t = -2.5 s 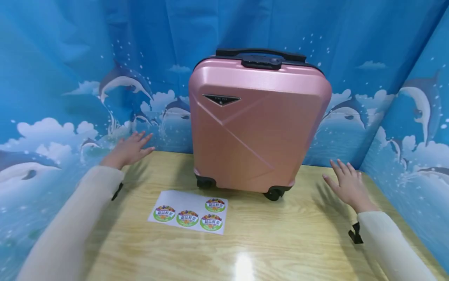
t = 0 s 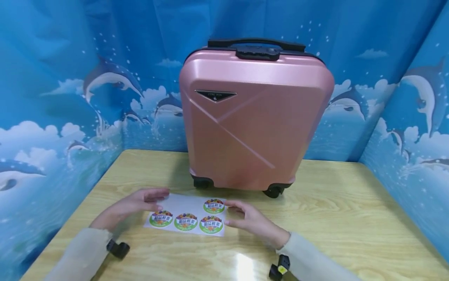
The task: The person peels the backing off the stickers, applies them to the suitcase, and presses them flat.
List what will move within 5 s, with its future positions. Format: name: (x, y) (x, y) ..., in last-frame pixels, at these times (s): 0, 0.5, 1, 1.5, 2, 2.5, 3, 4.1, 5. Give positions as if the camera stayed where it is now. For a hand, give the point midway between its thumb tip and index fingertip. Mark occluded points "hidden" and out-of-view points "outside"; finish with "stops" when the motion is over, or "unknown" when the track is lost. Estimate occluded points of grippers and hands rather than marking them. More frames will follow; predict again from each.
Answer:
white sticker backing sheet: (188, 215) (192, 216) (205, 224) (225, 230) (236, 234) stops
oval fruit sticker: (214, 206) (219, 207) (231, 215) (251, 221) (261, 224) stops
left hand: (164, 200) (168, 202) (178, 214) (199, 221) (210, 224) (212, 224) (214, 221) (237, 221) (251, 226)
right hand: (224, 212) (221, 214) (235, 225) (256, 230) (267, 232) (267, 232) (269, 225) (272, 222) (273, 217)

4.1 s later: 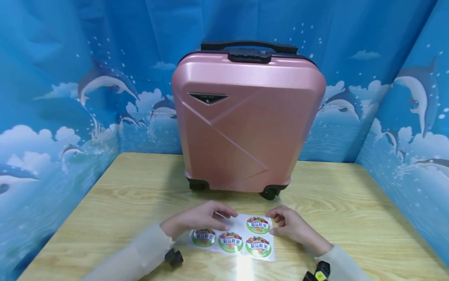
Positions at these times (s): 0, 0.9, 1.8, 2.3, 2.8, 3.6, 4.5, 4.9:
oval fruit sticker: (258, 226) (258, 225) (254, 224) (252, 225) (250, 223) (250, 221) stops
left hand: (233, 223) (246, 228) (256, 229) (256, 230) (255, 231) (255, 229) stops
right hand: (268, 224) (269, 218) (264, 219) (259, 222) stops

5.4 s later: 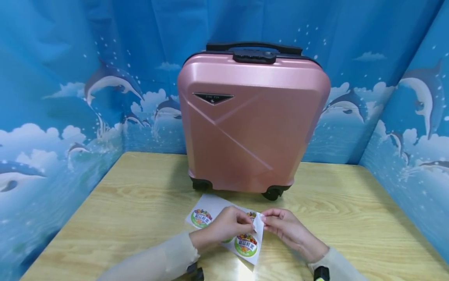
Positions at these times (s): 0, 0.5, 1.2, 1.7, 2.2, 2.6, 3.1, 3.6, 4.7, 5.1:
oval fruit sticker: (254, 221) (248, 222) (243, 223) (239, 219) (235, 214) (233, 208) (238, 204) (243, 203) (244, 197) (240, 196)
left hand: (254, 231) (246, 222) (240, 220) (232, 217) (226, 210) (222, 205) (226, 201) (231, 200) (243, 206) (244, 208)
right hand: (261, 219) (263, 220) (263, 223) (263, 223) (265, 221) (266, 219) (265, 213) (251, 206) (247, 202) (247, 203)

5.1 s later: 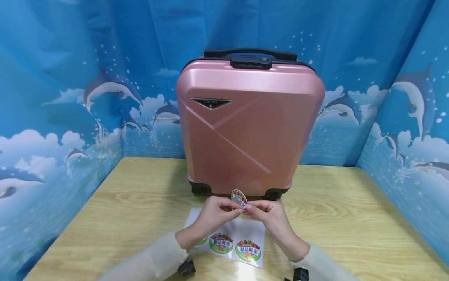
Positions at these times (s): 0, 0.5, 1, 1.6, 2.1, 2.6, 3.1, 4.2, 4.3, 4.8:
oval fruit sticker: (239, 199) (242, 204) (242, 204) (240, 206) (239, 196) (242, 179) (249, 158) (273, 127) (274, 125) (274, 117)
left hand: (243, 211) (230, 204) (225, 197) (228, 202) (226, 194) (227, 178) (233, 156) (257, 124) (257, 121) (259, 116)
right hand: (245, 206) (251, 206) (252, 207) (251, 207) (249, 197) (254, 180) (263, 159) (291, 128) (291, 127) (291, 119)

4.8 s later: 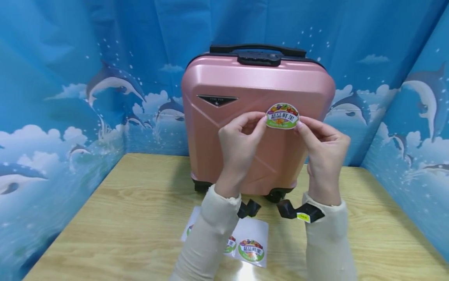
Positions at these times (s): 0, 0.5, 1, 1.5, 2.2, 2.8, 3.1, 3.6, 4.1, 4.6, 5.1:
left hand: (267, 115) (263, 113) (264, 112) (263, 111) (260, 112) (264, 110) (267, 111) (270, 112) (281, 111) (292, 116) (290, 125)
right hand: (300, 118) (297, 117) (295, 115) (294, 114) (294, 113) (295, 112) (297, 111) (295, 110) (299, 114) (299, 128) (293, 153)

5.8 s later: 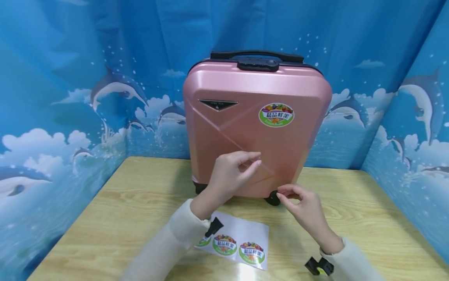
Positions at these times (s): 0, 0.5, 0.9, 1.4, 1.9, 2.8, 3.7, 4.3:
left hand: (260, 159) (243, 188) (241, 208) (240, 222) (241, 228) (244, 232) (247, 242) (249, 243)
right hand: (278, 194) (270, 212) (266, 224) (263, 229) (260, 233) (262, 233) (257, 231) (256, 231)

